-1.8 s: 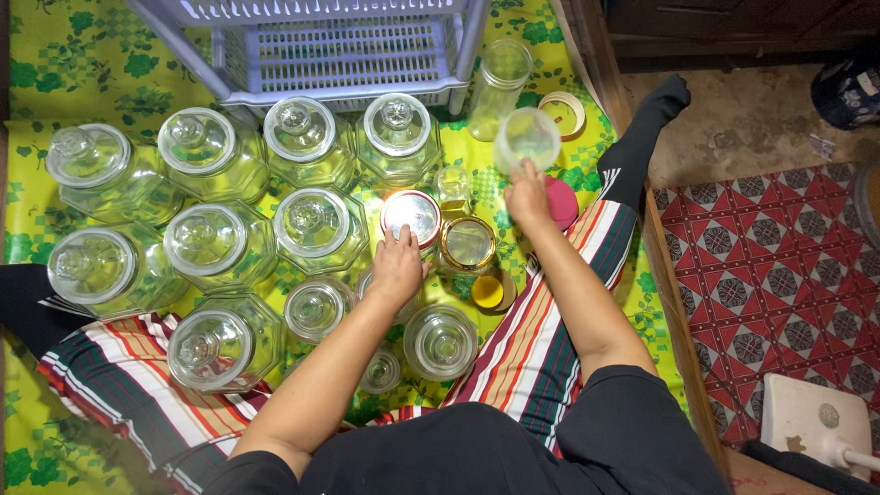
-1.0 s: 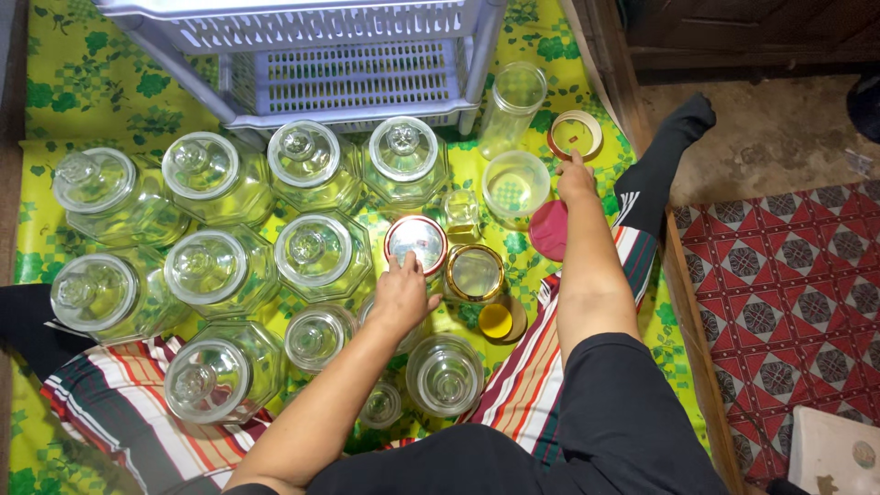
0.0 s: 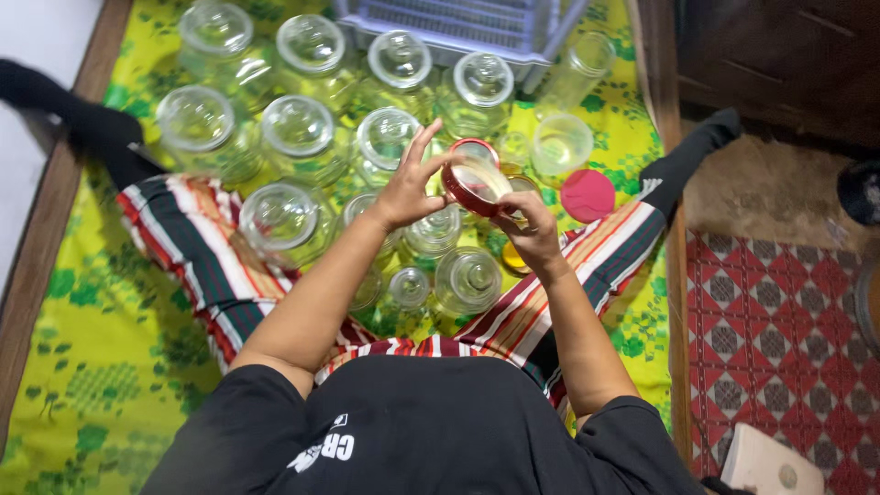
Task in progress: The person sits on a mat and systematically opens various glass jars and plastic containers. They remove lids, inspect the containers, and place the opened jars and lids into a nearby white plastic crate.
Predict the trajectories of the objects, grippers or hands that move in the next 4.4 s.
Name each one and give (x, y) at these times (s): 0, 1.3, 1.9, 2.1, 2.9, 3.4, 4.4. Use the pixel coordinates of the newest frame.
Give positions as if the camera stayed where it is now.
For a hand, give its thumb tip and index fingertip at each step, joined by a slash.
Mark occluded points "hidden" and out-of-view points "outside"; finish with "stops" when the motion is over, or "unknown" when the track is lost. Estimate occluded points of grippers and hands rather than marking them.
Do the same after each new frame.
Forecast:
red-rimmed clear lid: (477, 184) (351, 276) (352, 273) (355, 274) (345, 277) stops
small yellow lid: (514, 257) (514, 257) (514, 257) (514, 257) (538, 234) (532, 139) (546, 164)
left hand: (451, 204)/(456, 158) (335, 271)/(332, 259) (336, 266)/(330, 250) (346, 266)/(337, 238) (420, 288)/(431, 274) (433, 282)/(439, 264) (474, 175)/(463, 148)
right hand: (492, 221)/(499, 203) (369, 260)/(363, 246) (367, 255)/(363, 237) (438, 208)/(434, 194) (527, 250)/(549, 218) (526, 161)/(531, 120) (525, 183)/(543, 145)

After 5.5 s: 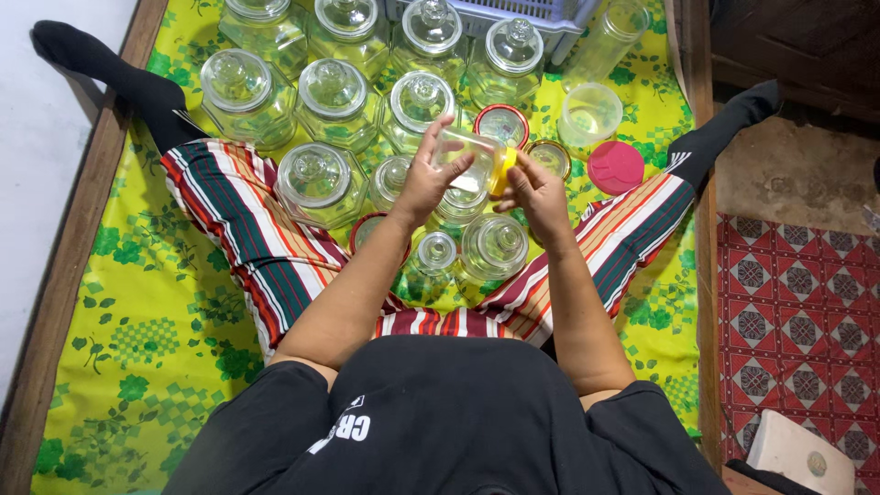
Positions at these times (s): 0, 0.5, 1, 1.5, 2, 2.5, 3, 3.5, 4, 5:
translucent round plastic tub: (590, 115) (590, 115) (590, 115) (590, 115) (590, 115) (590, 115) (590, 115) (590, 115) (590, 115) (617, 123)
small yellow lid: (505, 172) (503, 172) (497, 168) (506, 178) (563, 143) (552, 115) (545, 121) stops
small clear jar: (467, 159) (467, 162) (460, 160) (471, 166) (530, 130) (546, 131) (540, 139) stops
pink round lid: (616, 168) (616, 168) (616, 168) (616, 168) (616, 168) (616, 168) (626, 162) (625, 169) (641, 118) (644, 122)
left hand: (469, 157)/(450, 115) (465, 157)/(448, 121) (460, 151)/(445, 120) (477, 161)/(459, 124) (476, 171)/(453, 134) (489, 201)/(484, 171) (485, 197)/(479, 180) stops
right hand: (515, 171)/(510, 150) (529, 171)/(512, 144) (487, 194)/(508, 138) (488, 204)/(508, 149) (540, 160)/(563, 124) (539, 135)/(561, 100) (621, 138)/(637, 125) (586, 178)/(619, 158) (610, 136)/(637, 115) (618, 132)/(644, 123)

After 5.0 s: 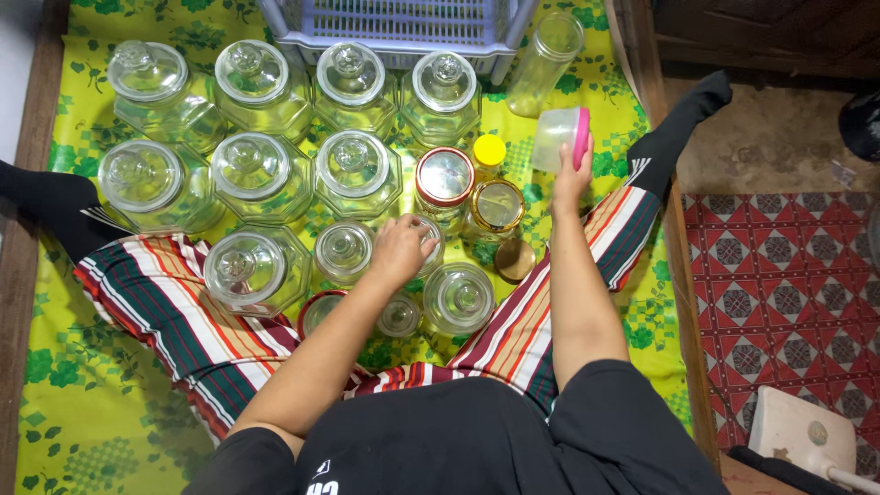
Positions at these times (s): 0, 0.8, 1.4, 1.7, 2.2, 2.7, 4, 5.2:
translucent round plastic tub: (557, 140) (387, 235) (400, 267) (415, 255) (499, 174) (530, 170) (537, 182) (537, 182)
pink round lid: (582, 139) (417, 246) (431, 287) (444, 270) (541, 183) (539, 152) (543, 171) (543, 171)
solid gold lid: (514, 258) (514, 258) (514, 258) (514, 258) (514, 258) (514, 258) (546, 112) (532, 170)
tall clear plastic jar: (545, 63) (545, 63) (545, 63) (545, 63) (545, 63) (545, 63) (552, 62) (516, 109)
left hand: (435, 243)/(428, 230) (419, 248)/(356, 205) (388, 249)/(411, 207) (413, 257)/(393, 196) (441, 235)/(426, 190) (443, 246)/(446, 226) (440, 248)/(442, 229) (428, 242)/(432, 226)
right hand: (563, 144)/(588, 129) (446, 249)/(439, 211) (421, 312)/(424, 248) (479, 235)/(472, 194) (575, 182)/(554, 168) (558, 153)/(555, 155) (536, 111)/(580, 58) (533, 147)/(545, 138)

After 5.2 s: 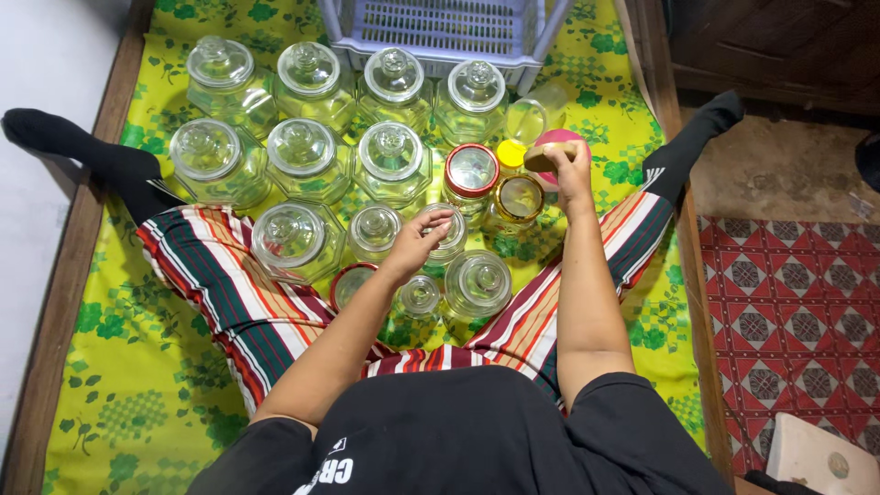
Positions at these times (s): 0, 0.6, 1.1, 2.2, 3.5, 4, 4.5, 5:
solid gold lid: (547, 157) (536, 167) (543, 152) (528, 246) (492, 220) (489, 216) (474, 221) (472, 218)
tall clear plastic jar: (535, 114) (535, 114) (544, 119) (426, 209) (427, 218) (416, 213) (408, 217) (404, 218)
left hand: (447, 227)/(452, 214) (448, 223)/(452, 210) (442, 219)/(447, 207) (354, 213)/(359, 185) (365, 204)/(372, 191) (359, 207)/(346, 175) (344, 206)/(344, 180) (341, 206)/(349, 188)
right hand: (549, 147)/(560, 141) (548, 126)/(548, 152) (565, 116)/(565, 126) (561, 182)/(526, 202) (489, 226)/(498, 170) (502, 204)/(506, 175) (510, 214)/(480, 182) (484, 233)/(497, 172)

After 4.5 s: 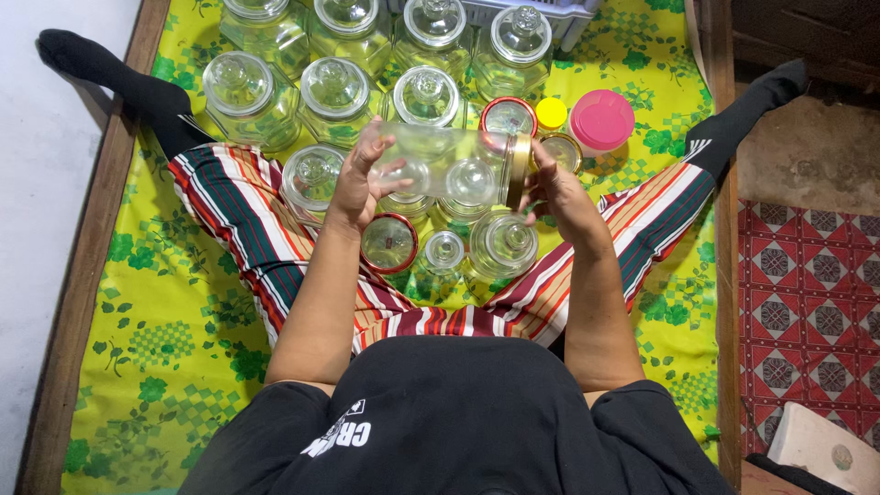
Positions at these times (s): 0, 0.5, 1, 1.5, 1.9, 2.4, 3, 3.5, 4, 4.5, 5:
solid gold lid: (518, 170) (510, 171) (512, 175) (513, 173) (514, 172) (544, 166) (693, 136) (679, 144) stops
tall clear plastic jar: (444, 164) (436, 167) (439, 170) (439, 167) (441, 166) (467, 164) (655, 162) (637, 166) stops
amber flower-print jar with gold-rimmed lid: (560, 154) (560, 154) (560, 154) (560, 154) (560, 154) (560, 154) (560, 154) (560, 154) (551, 160) (563, 170) (466, 127)
left hand: (378, 146)/(377, 120) (374, 146)/(381, 130) (376, 147)/(382, 135) (376, 145)/(381, 128) (382, 146)/(383, 126) (410, 156)/(396, 127) (470, 204)/(464, 174) (475, 211)/(469, 180) (473, 218)/(468, 186) (485, 190)/(480, 163) (435, 149)/(435, 110)
right hand: (554, 169)/(524, 132) (522, 187)/(543, 123) (504, 218)/(519, 134) (518, 195)/(538, 122) (508, 205)/(525, 132) (529, 178)/(550, 124) (654, 144)/(702, 109) (621, 146)/(664, 117) (536, 203)/(554, 142) (556, 190)/(600, 148) (502, 192)/(540, 129)

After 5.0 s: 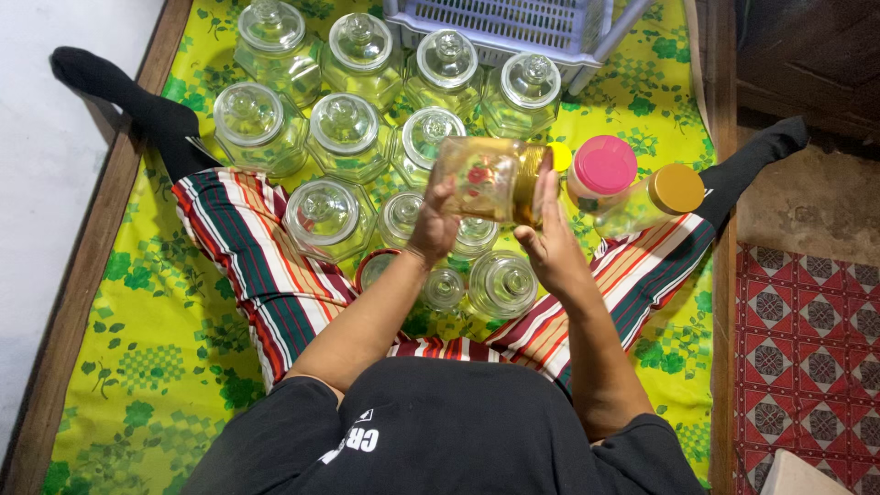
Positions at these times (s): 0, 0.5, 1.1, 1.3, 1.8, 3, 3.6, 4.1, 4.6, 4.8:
amber flower-print jar with gold-rimmed lid: (491, 180) (481, 197) (470, 184) (466, 182) (461, 163) outside hidden hidden hidden hidden
left hand: (451, 185)/(451, 146) (436, 188)/(461, 169) (420, 183)/(443, 166) (412, 187)/(431, 155) (443, 193)/(431, 136) (427, 229)/(441, 191) (428, 226)/(442, 190) (423, 231)/(444, 205) (426, 221)/(413, 168) (425, 220)/(407, 171)
right hand: (514, 230)/(553, 171) (513, 207)/(537, 165) (507, 203)/(527, 152) (516, 203)/(492, 181) (505, 208)/(514, 148) outside unknown

